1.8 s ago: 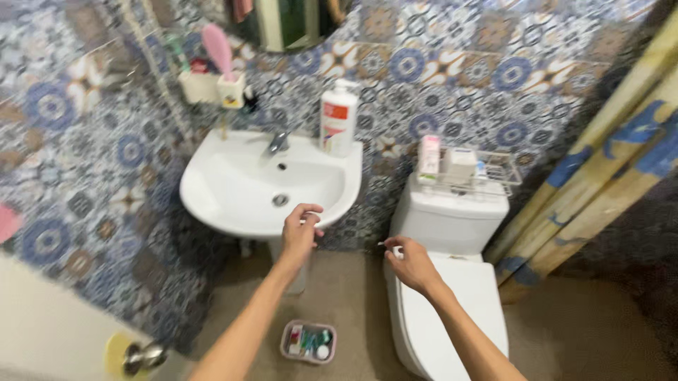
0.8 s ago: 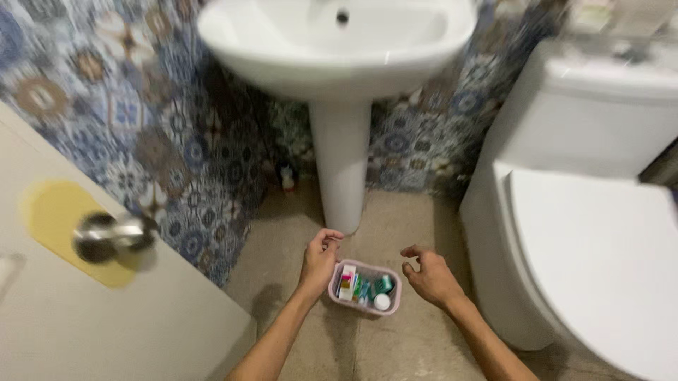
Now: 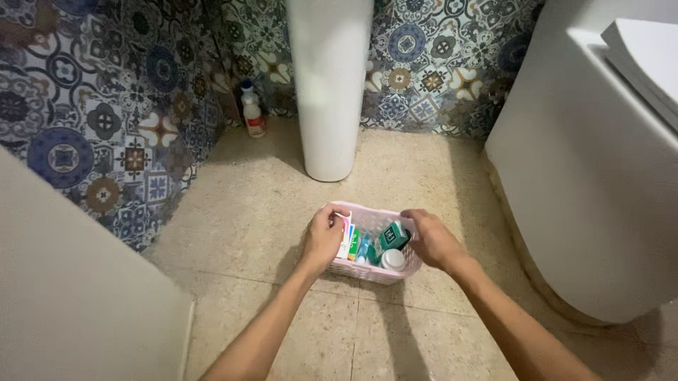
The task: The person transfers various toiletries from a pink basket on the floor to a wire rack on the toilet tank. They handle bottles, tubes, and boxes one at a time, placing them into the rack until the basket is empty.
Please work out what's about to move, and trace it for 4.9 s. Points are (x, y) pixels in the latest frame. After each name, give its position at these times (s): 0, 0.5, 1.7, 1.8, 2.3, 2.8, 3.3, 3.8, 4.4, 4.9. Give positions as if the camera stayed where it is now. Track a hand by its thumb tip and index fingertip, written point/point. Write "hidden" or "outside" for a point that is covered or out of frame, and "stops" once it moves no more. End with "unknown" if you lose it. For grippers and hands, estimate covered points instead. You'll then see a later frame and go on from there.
green and white pH box: (393, 237) (393, 245) (417, 149) (449, 78) hidden hidden hidden hidden hidden outside
left hand: (339, 218)/(346, 215) (350, 226)/(357, 224) (433, 226)/(390, 148) (463, 187)/(415, 115) unknown
right hand: (413, 244)/(402, 218) (408, 251)/(396, 228) (391, 168)/(419, 153) (405, 112)/(443, 107) unknown

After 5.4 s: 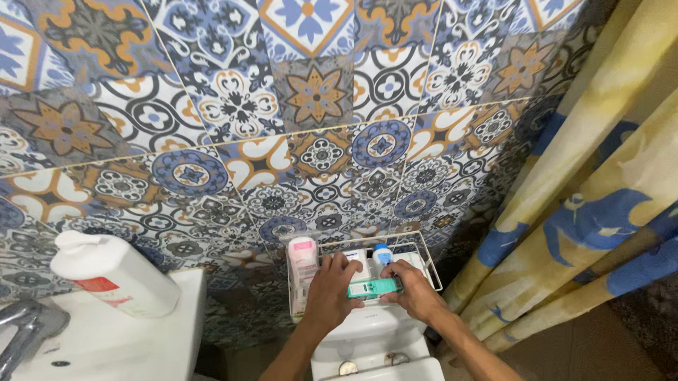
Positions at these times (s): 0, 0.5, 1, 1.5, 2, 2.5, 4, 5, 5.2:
green and white pH box: (373, 287) (371, 300) (363, 294) (346, 319) stops
left hand: (361, 309)/(359, 272) (357, 316)/(356, 283) (341, 301)/(343, 281) (249, 326)/(255, 304) outside outside outside outside outside
right hand: (382, 302)/(384, 279) (378, 310)/(378, 286) (384, 303)/(383, 264) (349, 312)/(350, 276) outside/(237, 342) outside outside outside outside

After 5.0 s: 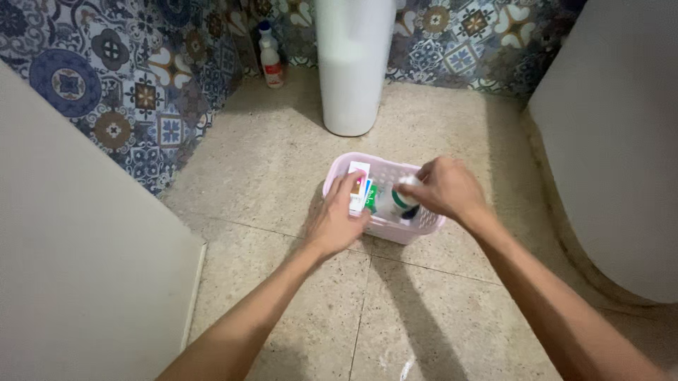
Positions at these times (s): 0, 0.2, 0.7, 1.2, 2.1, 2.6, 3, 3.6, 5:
white pill bottle with green label: (404, 196) (403, 202) (431, 195) (523, 114) hidden hidden hidden hidden hidden
left hand: (368, 214)/(365, 169) (418, 235)/(371, 148) (451, 215)/(430, 154) (526, 96)/(465, 97) unknown
right hand: (403, 188)/(418, 188) (411, 179)/(439, 184) (464, 162)/(474, 194) (585, 104)/(528, 127) unknown

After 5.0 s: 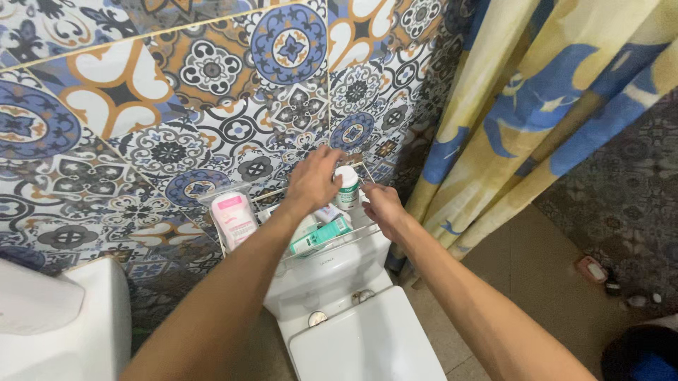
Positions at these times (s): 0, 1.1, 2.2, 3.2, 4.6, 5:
white pill bottle with green label: (346, 187) (352, 166) stops
left hand: (341, 178)/(342, 156) (78, 377)/(99, 325) unknown
right hand: (364, 187)/(366, 187) (273, 321)/(281, 286) outside outside outside outside

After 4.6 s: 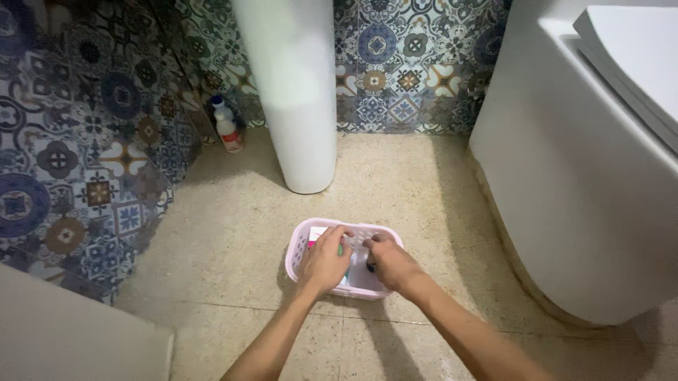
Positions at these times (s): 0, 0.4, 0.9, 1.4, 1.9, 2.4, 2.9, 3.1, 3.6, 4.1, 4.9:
dark green roll-on bottle: (372, 261) (362, 257) (391, 214) (455, 138) outside hidden hidden hidden hidden hidden outside
left hand: (346, 244)/(349, 233) (343, 252)/(349, 235) (395, 224)/(390, 199) (448, 152)/(459, 93) outside unknown
right hand: (379, 262)/(363, 244) (374, 256)/(364, 248) (392, 200)/(403, 203) (468, 113)/(463, 129) outside unknown

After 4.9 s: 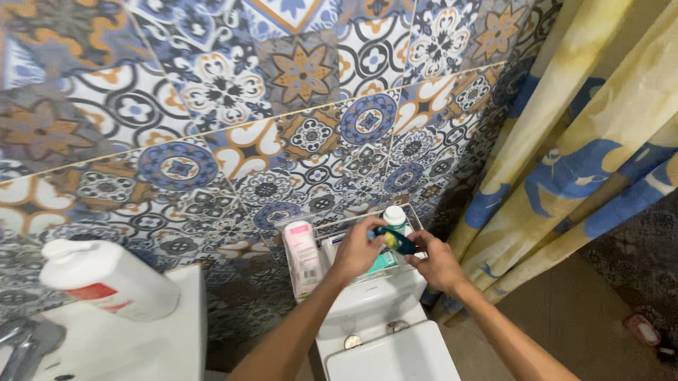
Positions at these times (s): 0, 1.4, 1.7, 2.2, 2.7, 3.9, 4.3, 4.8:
dark green roll-on bottle: (395, 241) (410, 248) (408, 250) (411, 249) (411, 249) (411, 249) (411, 249) hidden
left hand: (386, 238)/(383, 223) (413, 236)/(428, 223) (404, 236)/(420, 228) (363, 241)/(373, 222) (233, 310)/(244, 286) outside outside outside
right hand: (408, 258)/(409, 241) (436, 256)/(439, 242) (431, 254)/(434, 235) (403, 248)/(410, 226) (342, 310)/(354, 273) outside outside outside

